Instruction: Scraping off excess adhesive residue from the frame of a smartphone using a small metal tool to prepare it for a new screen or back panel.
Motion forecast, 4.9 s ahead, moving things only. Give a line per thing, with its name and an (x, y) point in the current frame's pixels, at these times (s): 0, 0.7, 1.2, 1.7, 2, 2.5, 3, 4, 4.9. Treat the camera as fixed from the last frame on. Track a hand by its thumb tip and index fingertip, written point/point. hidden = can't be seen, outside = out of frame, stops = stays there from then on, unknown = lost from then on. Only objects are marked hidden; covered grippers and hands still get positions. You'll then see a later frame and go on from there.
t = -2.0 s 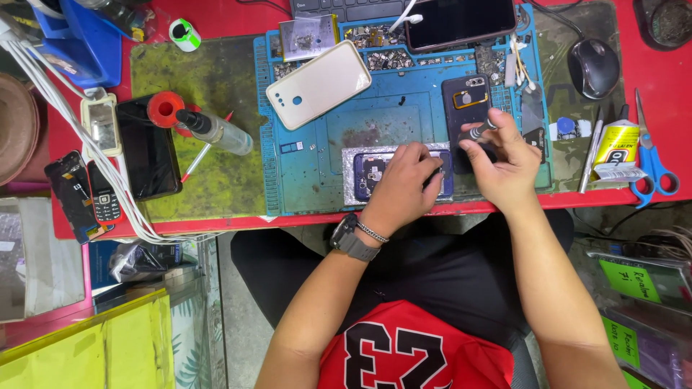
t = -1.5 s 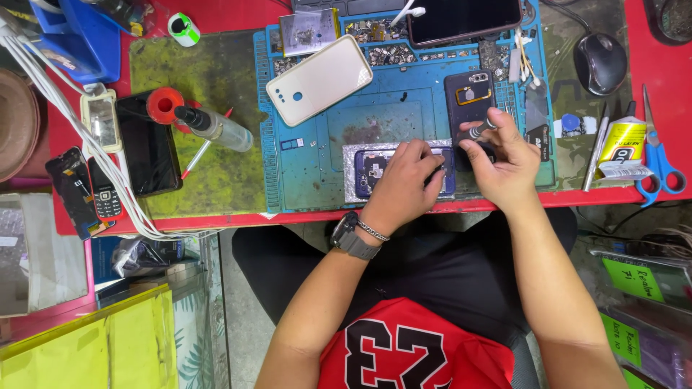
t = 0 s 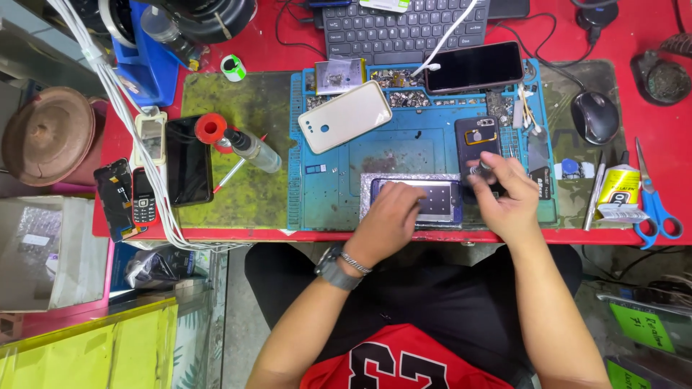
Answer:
small metal precision screwdriver: (479, 171) (458, 187) (449, 189) (456, 185) (502, 172) (483, 184) (475, 186) (465, 193) (471, 191)
left hand: (416, 206)/(425, 198) (426, 199)/(431, 183) (427, 201)/(431, 183) (433, 205)/(434, 186) (442, 208)/(446, 195) (443, 209)/(449, 194) (442, 209)/(448, 194) (341, 196)/(340, 197) (377, 202)/(380, 199)
right hand: (468, 176)/(476, 155) (450, 194)/(473, 168) (436, 195)/(455, 172) (450, 191)/(473, 166) (489, 180)/(520, 153) (473, 191)/(498, 164) (469, 194)/(485, 167) (462, 195)/(469, 179) (463, 195)/(470, 178)

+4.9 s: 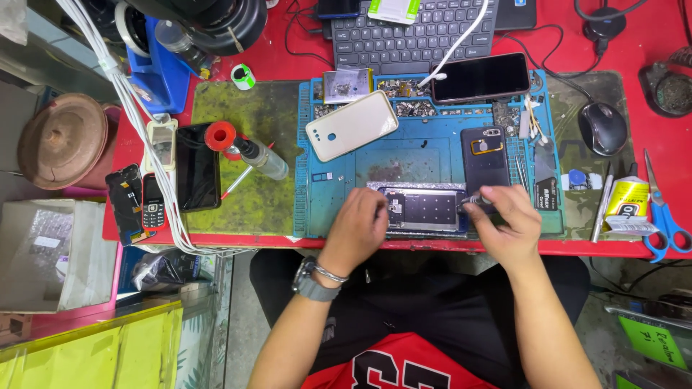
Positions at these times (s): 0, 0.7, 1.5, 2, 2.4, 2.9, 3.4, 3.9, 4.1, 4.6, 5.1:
small metal precision screwdriver: (476, 200) (474, 201) (475, 199) (466, 204) (461, 204) (498, 208) (490, 208) (476, 210) (474, 214) (470, 213) (476, 210)
left hand: (382, 210)/(385, 207) (436, 217)/(442, 208) (437, 215)/(443, 203) (435, 216)/(441, 203) (435, 217)/(442, 203) (452, 239)/(456, 212) (453, 241)/(456, 215) (451, 240)/(454, 218) (427, 230)/(429, 218) (323, 208)/(322, 199) (342, 206)/(346, 204)
right hand: (468, 204)/(476, 187) (465, 207)/(479, 189) (465, 204)/(480, 185) (453, 210)/(476, 187) (451, 211)/(472, 187) (484, 214)/(517, 188) (477, 216)/(507, 191) (473, 214)/(484, 198) (471, 219)/(480, 205) (466, 215)/(473, 201) (474, 214)/(484, 197)

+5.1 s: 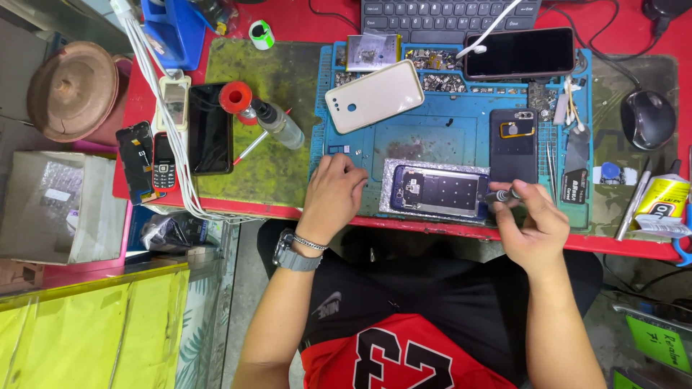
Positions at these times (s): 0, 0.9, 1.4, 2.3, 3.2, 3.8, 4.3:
small metal precision screwdriver: (502, 196) (493, 192) (490, 209) (512, 212) (519, 209) (510, 210) (505, 215)
left hand: (359, 181)/(364, 179) (436, 202)/(446, 195) (460, 217)/(469, 201) (469, 227)/(475, 202) (467, 232)/(470, 218) (352, 188)/(357, 174) (361, 182)/(360, 183)
right hand: (498, 201)/(514, 183) (488, 198)/(497, 180) (476, 215)/(511, 190) (498, 219)/(536, 198) (504, 214)/(539, 193) (509, 214)/(523, 201) (496, 218)/(510, 203)

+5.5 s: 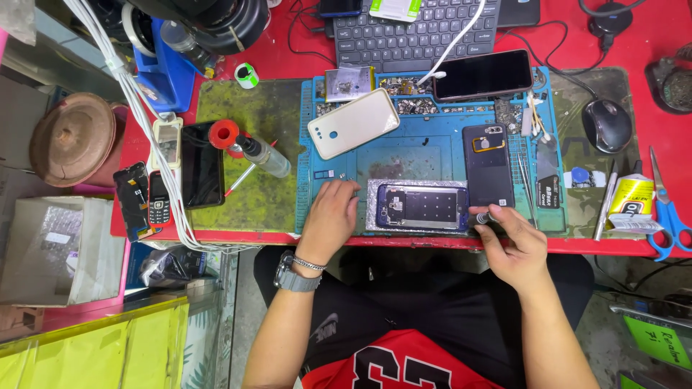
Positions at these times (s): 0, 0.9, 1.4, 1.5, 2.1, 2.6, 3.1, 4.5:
small metal precision screwdriver: (482, 218) (460, 235) (453, 242) (449, 245) (451, 243) (503, 222) (489, 227) (475, 230)
left hand: (355, 199)/(360, 190) (416, 236)/(428, 227) (427, 243)/(436, 228) (426, 242)/(434, 226) (425, 245)/(432, 228) (351, 204)/(353, 197) (350, 198)/(349, 204) (443, 230)/(450, 219)
right hand: (473, 222)/(484, 203) (454, 246)/(497, 219) (445, 252)/(483, 230) (440, 254)/(471, 238) (440, 252)/(472, 235) (491, 230)/(525, 211) (479, 231)/(509, 209) (468, 234)/(478, 221)

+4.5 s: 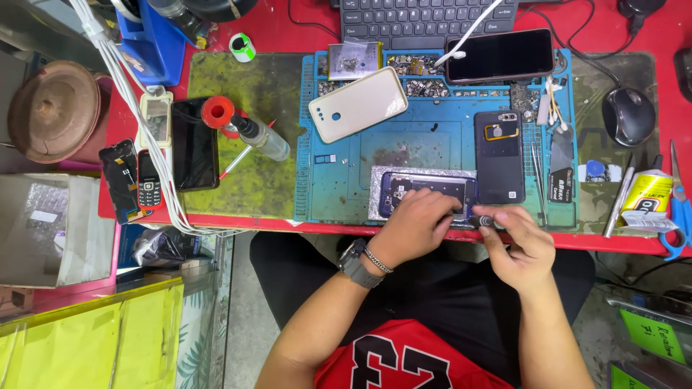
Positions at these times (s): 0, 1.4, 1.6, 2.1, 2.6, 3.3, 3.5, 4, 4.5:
small metal precision screwdriver: (486, 221) (488, 219) (489, 219) (483, 219) (485, 215) (482, 216) (492, 212) (474, 222) (458, 222)
left hand: (449, 219)/(457, 208) (447, 215)/(459, 210) (448, 217)/(460, 209) (447, 222)/(458, 211) (448, 222)/(457, 211) (447, 221)/(457, 212) (446, 223)/(456, 215) (441, 229)/(451, 215) (433, 227)/(444, 211)
right hand: (477, 225)/(489, 212) (474, 221)/(489, 205) (473, 221)/(491, 206) (476, 222)/(486, 203) (474, 221)/(486, 199) (474, 220)/(485, 200) (477, 218)/(503, 194) (463, 229)/(502, 202) (448, 230)/(481, 203)

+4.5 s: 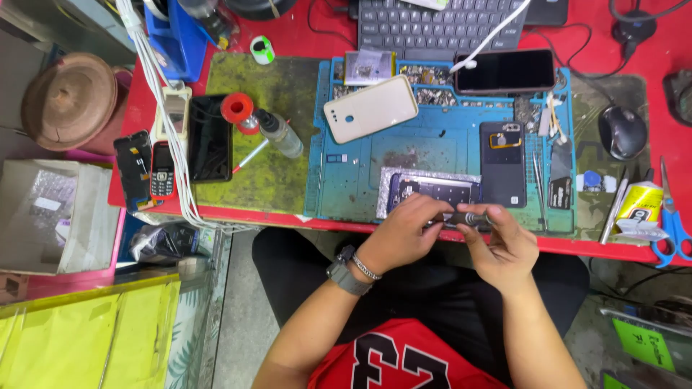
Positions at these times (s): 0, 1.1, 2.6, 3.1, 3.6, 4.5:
small metal precision screwdriver: (467, 218) (439, 204) (408, 206) (397, 205) (400, 203) (411, 185)
left hand: (441, 224)/(453, 208) (399, 223)/(394, 192) (362, 167)/(361, 164) (369, 162)/(363, 164) (371, 173)/(373, 172) (388, 197)/(395, 182)
right hand: (457, 226)/(491, 200) (430, 213)/(449, 187) (407, 210)/(405, 198) (402, 213)/(392, 204) (401, 213)/(391, 200) (406, 194)/(424, 166)

